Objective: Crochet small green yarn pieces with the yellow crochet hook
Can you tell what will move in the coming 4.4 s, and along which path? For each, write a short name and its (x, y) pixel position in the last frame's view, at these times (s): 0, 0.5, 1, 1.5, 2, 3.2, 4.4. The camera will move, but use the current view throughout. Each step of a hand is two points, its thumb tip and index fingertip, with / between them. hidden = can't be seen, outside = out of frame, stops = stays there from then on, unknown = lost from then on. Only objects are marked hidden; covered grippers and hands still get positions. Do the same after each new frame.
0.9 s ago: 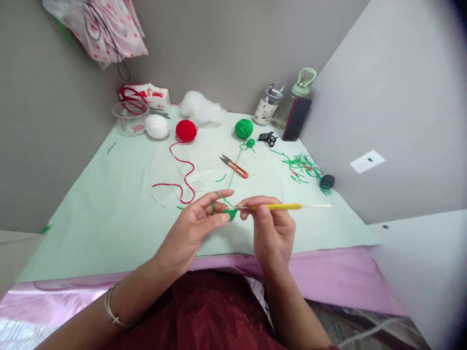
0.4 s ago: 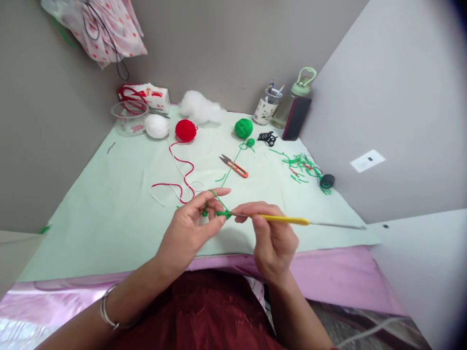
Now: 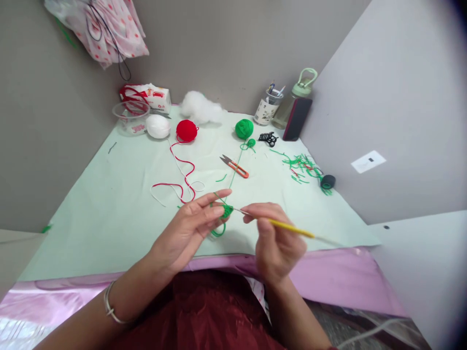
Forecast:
yellow crochet hook: (292, 228) (258, 252) (281, 205) (271, 248) (282, 216) (269, 252) (276, 214)
left hand: (231, 208)/(233, 193) (235, 209)/(235, 191) (233, 209)/(236, 191) (232, 213)/(232, 191) (235, 211)/(233, 188) (229, 214)/(231, 191) (238, 215)/(238, 193)
right hand: (256, 216)/(245, 211) (239, 219)/(231, 211) (257, 203)/(246, 204) (239, 224)/(227, 214) (252, 207)/(239, 205) (237, 225)/(226, 216) (249, 207)/(240, 207)

